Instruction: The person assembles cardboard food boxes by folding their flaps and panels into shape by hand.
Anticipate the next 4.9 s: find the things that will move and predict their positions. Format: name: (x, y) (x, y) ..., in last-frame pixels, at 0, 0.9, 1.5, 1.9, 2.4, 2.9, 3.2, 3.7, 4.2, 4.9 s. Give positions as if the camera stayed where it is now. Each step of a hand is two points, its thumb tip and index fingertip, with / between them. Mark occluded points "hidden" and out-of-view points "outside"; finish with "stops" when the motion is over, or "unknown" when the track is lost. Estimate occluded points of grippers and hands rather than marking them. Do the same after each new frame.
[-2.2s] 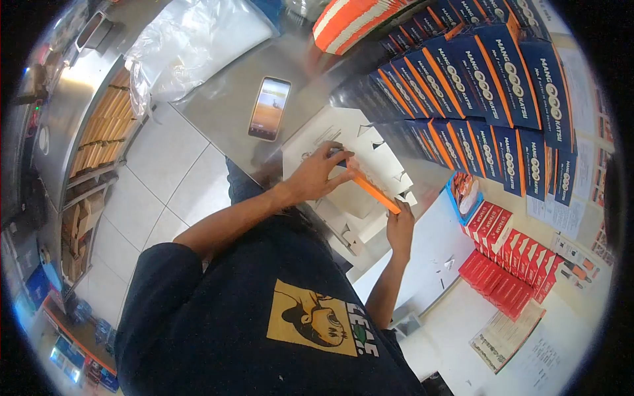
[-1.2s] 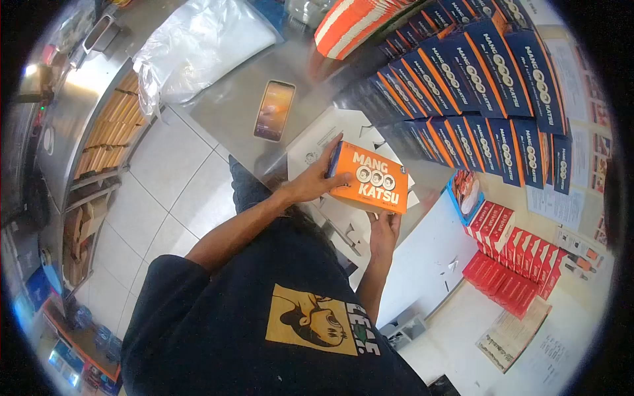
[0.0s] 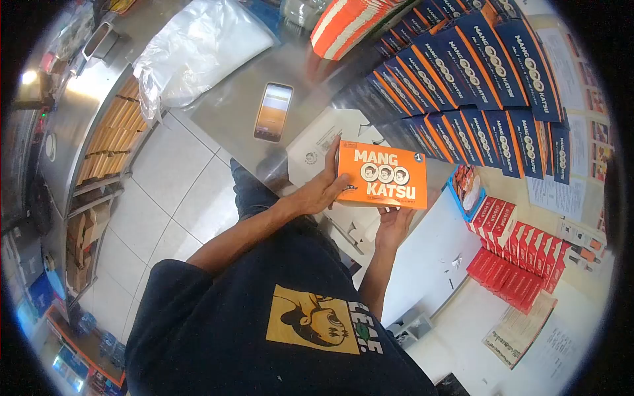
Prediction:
orange and navy Mang Katsu box: (381, 175) (337, 216) (357, 212) (372, 192) (409, 210) (559, 165) (550, 139) stops
left hand: (352, 176)/(334, 139) (351, 229)/(364, 183) (360, 219)/(352, 166) (375, 195)/(351, 147) (369, 171)/(373, 154) (332, 226)/(346, 208) (334, 225)/(344, 206) (471, 114)/(468, 45) (511, 67)/(498, 18) unknown
right hand: (408, 204)/(414, 190) (370, 211)/(371, 191) (395, 192)/(403, 182) (378, 192)/(393, 183) (450, 227)/(452, 211) (575, 213)/(560, 197) (573, 183)/(544, 183) (583, 188)/(576, 181) (581, 175)/(572, 165) (573, 188)/(554, 161)

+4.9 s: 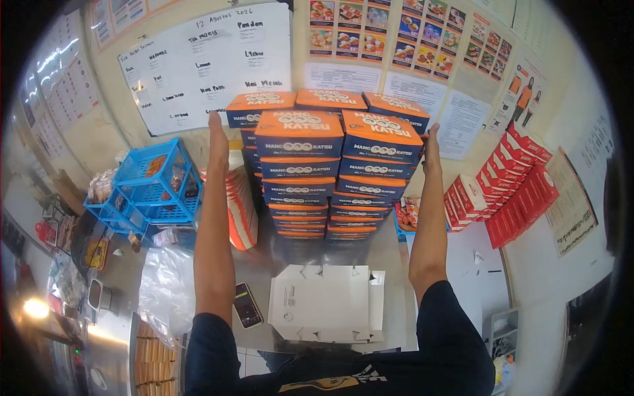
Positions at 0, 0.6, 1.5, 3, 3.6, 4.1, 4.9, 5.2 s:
left hand: (209, 114)/(209, 113) (226, 115)/(231, 115) (338, 341)/(338, 328) (341, 327)/(338, 324) (343, 333)/(341, 328) (344, 306)/(339, 311) (313, 310)/(308, 308) (322, 317)/(323, 312)
right hand: (438, 121)/(413, 131) (435, 127)/(417, 128) (360, 340)/(362, 326) (368, 318)/(367, 319) (369, 320)/(369, 322) (365, 318)/(367, 315) (353, 311)/(362, 310) (348, 316)/(358, 316)

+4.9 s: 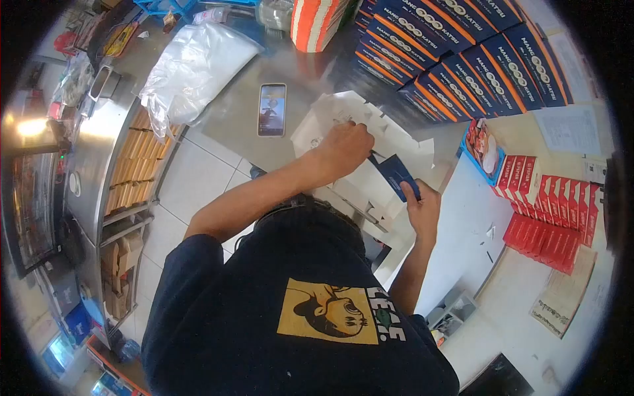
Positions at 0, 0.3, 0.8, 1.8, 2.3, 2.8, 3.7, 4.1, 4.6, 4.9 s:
orange and navy Mang Katsu box: (371, 158) (372, 152) (387, 146) (358, 149) (367, 148) (382, 153) (374, 155) (366, 154) (364, 153) (376, 177)
left hand: (361, 153)/(356, 147) (379, 167)/(384, 162) (387, 193)/(392, 165) (396, 139)/(391, 136) (404, 159)/(399, 154) (387, 186)/(391, 179) (389, 183)/(389, 178) (386, 168)/(380, 170) (382, 127)/(373, 114) (385, 148)/(383, 142)
right hand: (404, 183)/(410, 189) (401, 185)/(409, 193) (395, 181)/(400, 173) (418, 179)/(415, 168) (414, 161)/(414, 154) (413, 165)/(407, 173) (403, 177)/(397, 183) (391, 179)/(390, 187) (391, 133)/(399, 131) (393, 160)/(416, 158)

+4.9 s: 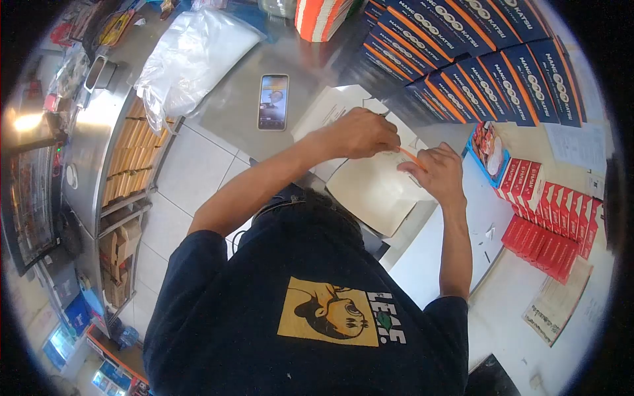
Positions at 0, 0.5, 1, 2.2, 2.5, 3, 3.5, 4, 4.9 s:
orange and navy Mang Katsu box: (381, 183) (388, 166) (386, 156) (363, 199) (359, 202) (349, 196) (338, 186) (327, 207) (387, 209)
left hand: (392, 153)/(390, 146) (378, 143)/(370, 124) (365, 164)/(361, 132) (381, 214)/(396, 168) (376, 206)/(388, 167) (362, 179)/(359, 150) (337, 157)/(320, 144) (321, 164)/(328, 166) (428, 123)/(442, 153)
right hand: (400, 167)/(424, 166) (415, 167)/(416, 161) (402, 169)/(406, 163) (392, 190)/(397, 168) (384, 190)/(391, 168) (366, 198)/(382, 166) (344, 212)/(358, 185) (348, 210)/(358, 189) (454, 245)/(496, 154)

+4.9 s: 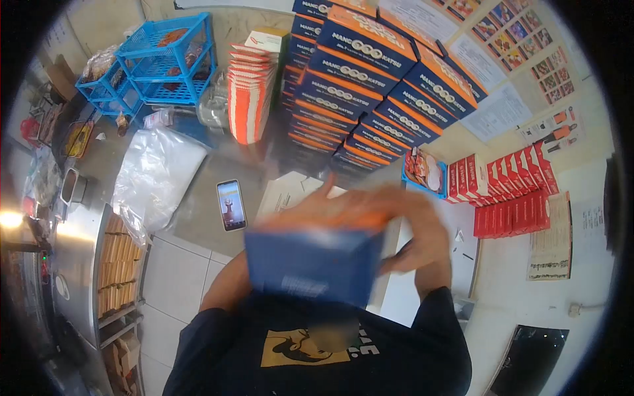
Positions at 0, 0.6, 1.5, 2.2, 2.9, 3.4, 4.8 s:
orange and navy Mang Katsu box: (315, 255) outside hidden hidden hidden hidden hidden
orange and navy Mang Katsu box: (302, 198) (302, 198) (284, 222) (297, 228) (327, 229) (317, 219) (305, 231)
left hand: (341, 188)/(361, 203) (321, 263)/(324, 244) (322, 236)/(318, 236) (338, 251)/(332, 246) (325, 231)/(337, 222) (320, 261)/(311, 241) (340, 215)/(332, 211)
right hand: (374, 260)/(363, 198) outside (348, 267)/(352, 247) (340, 248)/(342, 247) (343, 238)/(348, 243) (359, 213)/(373, 213) (345, 220)/(345, 211)

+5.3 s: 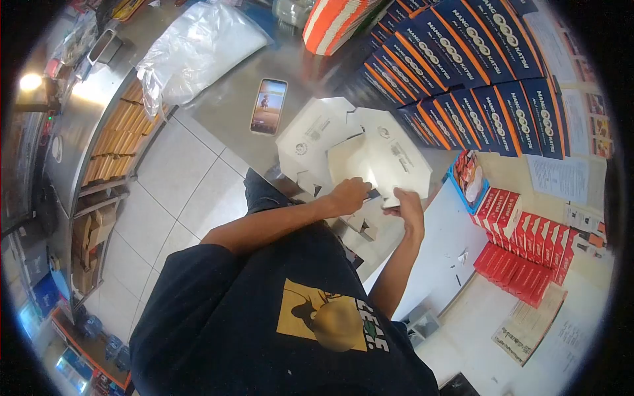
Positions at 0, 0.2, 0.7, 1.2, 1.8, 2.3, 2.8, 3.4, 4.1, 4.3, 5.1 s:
orange and navy Mang Katsu box: (376, 163) (353, 176) (354, 174) (356, 169) (324, 181) (346, 160) (350, 165) (356, 146) (321, 180) (321, 183) (327, 179)
left hand: (363, 199)/(364, 190) (370, 196)/(368, 191) (282, 114)/(274, 116) (345, 133)/(341, 106) (351, 156)/(343, 148) (345, 137)/(348, 120) (325, 160)/(331, 134) (339, 135)/(332, 101) (337, 196)/(361, 152) (339, 203)/(362, 159) (342, 199)/(364, 155)
right hand: (396, 187)/(388, 197) (377, 189)/(368, 198) (374, 191)/(368, 205) (398, 181)/(410, 179) (358, 167)/(374, 172) (384, 179)/(389, 183) (366, 187)/(368, 184) (371, 179)/(383, 167) (352, 180)/(363, 159) (353, 180)/(362, 162) (350, 169)/(360, 159)

